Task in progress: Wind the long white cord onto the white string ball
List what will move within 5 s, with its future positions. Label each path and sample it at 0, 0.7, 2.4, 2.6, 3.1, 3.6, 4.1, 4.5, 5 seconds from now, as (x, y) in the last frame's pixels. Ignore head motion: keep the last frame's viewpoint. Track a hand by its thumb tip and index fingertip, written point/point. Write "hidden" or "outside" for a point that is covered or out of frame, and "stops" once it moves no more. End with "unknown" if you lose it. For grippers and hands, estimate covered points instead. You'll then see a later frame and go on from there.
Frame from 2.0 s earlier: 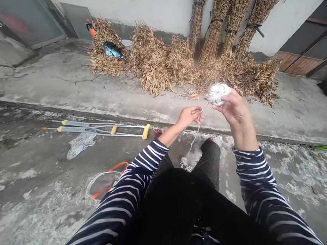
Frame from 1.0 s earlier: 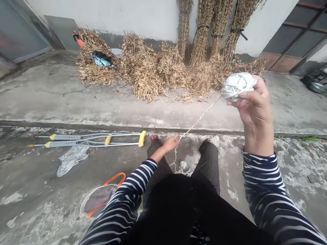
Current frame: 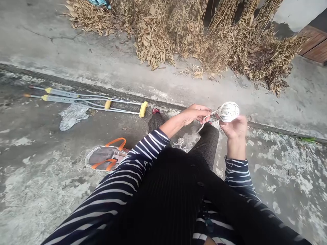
white string ball: (228, 112) (226, 129) hidden hidden (307, 12) (309, 9) (318, 24) outside (320, 28)
long white cord: (205, 119) (200, 124) (204, 123) (201, 127) (196, 125) (211, 99) (202, 102) (215, 86) (195, 81)
left hand: (212, 114)/(212, 115) (212, 121)/(210, 123) (199, 128)/(198, 132) (183, 134)/(183, 137) (218, 94)/(217, 90) (214, 102)/(213, 105) (202, 99)/(203, 101) (234, 73)/(235, 77) (204, 66)/(199, 68)
right hand: (233, 115)/(225, 103) (229, 137)/(228, 119) unknown

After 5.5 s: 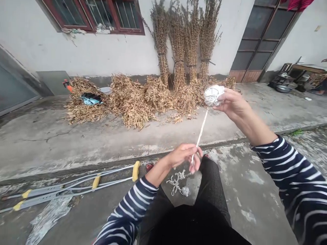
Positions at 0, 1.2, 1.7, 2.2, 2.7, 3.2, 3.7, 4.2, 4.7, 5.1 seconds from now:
white string ball: (214, 95) (195, 104) (224, 97) (226, 87) (217, 86) (223, 82) (212, 79) (199, 98) (194, 103) (201, 104)
long white cord: (194, 155) (192, 146) (160, 149) (207, 174) (188, 118) (196, 139) (205, 161) (187, 142) (188, 139) (185, 138)
left hand: (199, 147)/(201, 155) (195, 132)/(194, 135) (160, 151)/(159, 153) (194, 167)/(197, 171) (186, 107)/(190, 109) unknown
right hand: (216, 100)/(215, 90) (198, 109)/(197, 99) (230, 104)/(230, 98) (229, 98)/(227, 80) (221, 94)/(218, 80) (223, 89)/(226, 78) (215, 87)/(213, 73) (202, 104)/(199, 93) (197, 108)/(193, 98) (203, 108)/(200, 99)

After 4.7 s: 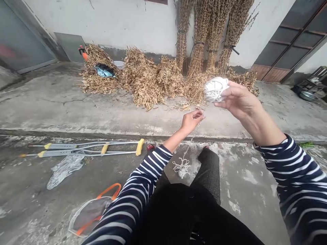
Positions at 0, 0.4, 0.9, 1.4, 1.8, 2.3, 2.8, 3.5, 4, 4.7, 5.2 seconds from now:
white string ball: (216, 89) (222, 91) (214, 102) (226, 116) (219, 121) (219, 113) (205, 117) (210, 102) (200, 103) (201, 106) (198, 132)
long white cord: (197, 127) (195, 125) (201, 136) (180, 126) (176, 132) (202, 143) (202, 144) (190, 144) (194, 133) (192, 133) (186, 144)
left hand: (205, 117)/(203, 116) (198, 117)/(197, 117) (205, 132)/(203, 137) (185, 122)/(184, 124) (185, 128)/(185, 128) (204, 144)/(203, 146) (206, 143)/(205, 143) (194, 142)/(194, 143) (203, 118)/(201, 114) (198, 125)/(197, 127) (192, 129)/(191, 133)
right hand: (219, 95)/(215, 84) (224, 97)/(222, 86) (217, 108)/(215, 92) (231, 118)/(220, 105) (224, 124)/(216, 111) (223, 119)/(218, 103) (205, 124)/(207, 109) (208, 110)/(206, 99) (200, 110)/(199, 97) (202, 111)/(198, 101) (201, 135)/(193, 128)

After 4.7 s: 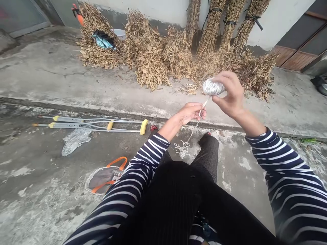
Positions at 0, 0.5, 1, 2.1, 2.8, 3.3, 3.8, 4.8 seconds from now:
white string ball: (213, 87) (204, 116) (203, 124) hidden hidden (292, 85) (220, 105) (219, 78)
long white cord: (199, 116) (192, 127) (189, 122) (180, 118) (186, 111) (197, 127) (196, 124) (198, 113)
left hand: (207, 108)/(205, 111) (199, 112)/(197, 116) (196, 117)/(193, 121) (180, 119)/(180, 120) (182, 104)/(182, 106) (190, 120)/(191, 122) (204, 110)/(205, 103) (203, 108)/(203, 111)
right hand: (213, 93)/(210, 80) (208, 119)/(199, 112) (201, 132)/(199, 122) unknown

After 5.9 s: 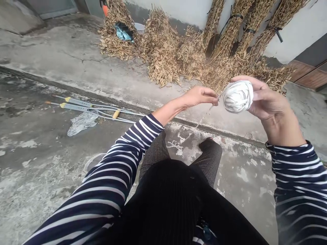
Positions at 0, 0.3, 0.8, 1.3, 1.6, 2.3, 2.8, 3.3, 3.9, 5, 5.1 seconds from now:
white string ball: (238, 96) (260, 60) (249, 88) (229, 94) (243, 83) (261, 37) outside (231, 97) (241, 85) hidden hidden
long white cord: (211, 109) (211, 102) (191, 122) (205, 117) (207, 112) (203, 112) (210, 91) (203, 101) (209, 107) (195, 106) (197, 103)
left hand: (218, 97)/(216, 99) (217, 100)/(214, 106) (182, 110)/(186, 105) (216, 100)/(214, 102) (212, 110)/(211, 113) (204, 107)/(202, 110) (232, 63)/(234, 68) (213, 92)/(210, 96) (225, 91)/(220, 97) (197, 110)/(196, 108) (199, 104)/(200, 102)
right hand: (245, 98)/(233, 81) (271, 65)/(263, 47) (249, 89)/(250, 77) (232, 96)/(223, 85) (242, 86)/(244, 74) unknown

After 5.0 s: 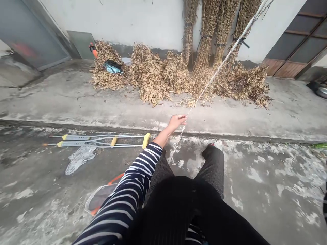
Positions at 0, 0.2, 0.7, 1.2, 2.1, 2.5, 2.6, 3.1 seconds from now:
white string ball: hidden hidden hidden (203, 63) (226, 45) (238, 35) (225, 45) (223, 62)
long white cord: (186, 117) (188, 114) (190, 118) (195, 126) (186, 125) (212, 127) (211, 126) (203, 104)

